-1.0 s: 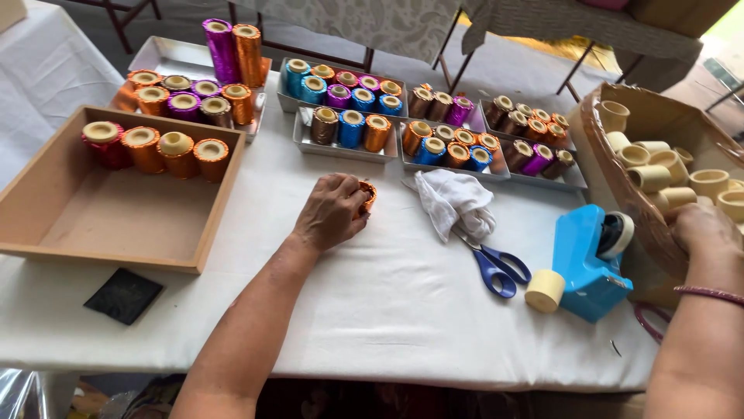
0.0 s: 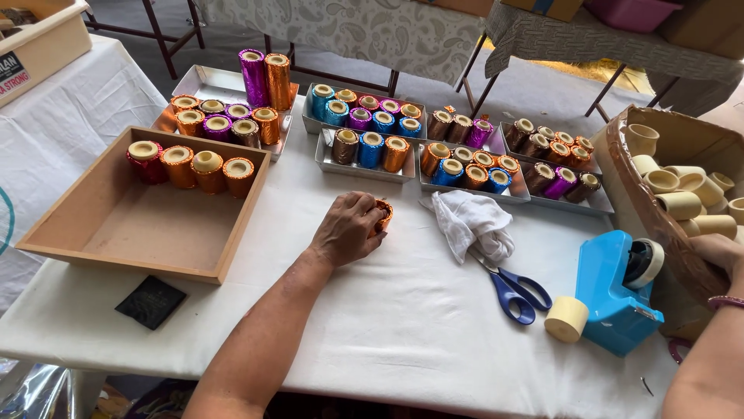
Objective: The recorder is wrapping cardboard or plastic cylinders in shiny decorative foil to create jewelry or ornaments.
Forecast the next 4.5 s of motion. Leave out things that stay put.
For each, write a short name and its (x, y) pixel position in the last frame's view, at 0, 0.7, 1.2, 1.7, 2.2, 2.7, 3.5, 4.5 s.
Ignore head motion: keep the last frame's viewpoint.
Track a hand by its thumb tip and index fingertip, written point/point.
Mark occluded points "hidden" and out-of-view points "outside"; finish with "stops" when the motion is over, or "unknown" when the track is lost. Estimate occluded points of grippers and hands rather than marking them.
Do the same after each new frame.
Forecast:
small cream plastic ring: hidden (723, 232) (387, 195) (388, 211) stops
right hand: (670, 228)/(665, 236) (704, 230)/(726, 226) (390, 212)/(393, 201) (391, 225)/(387, 215) (391, 226)/(397, 224) (394, 227)/(395, 224) (394, 227)/(398, 219) (399, 220)/(400, 209)

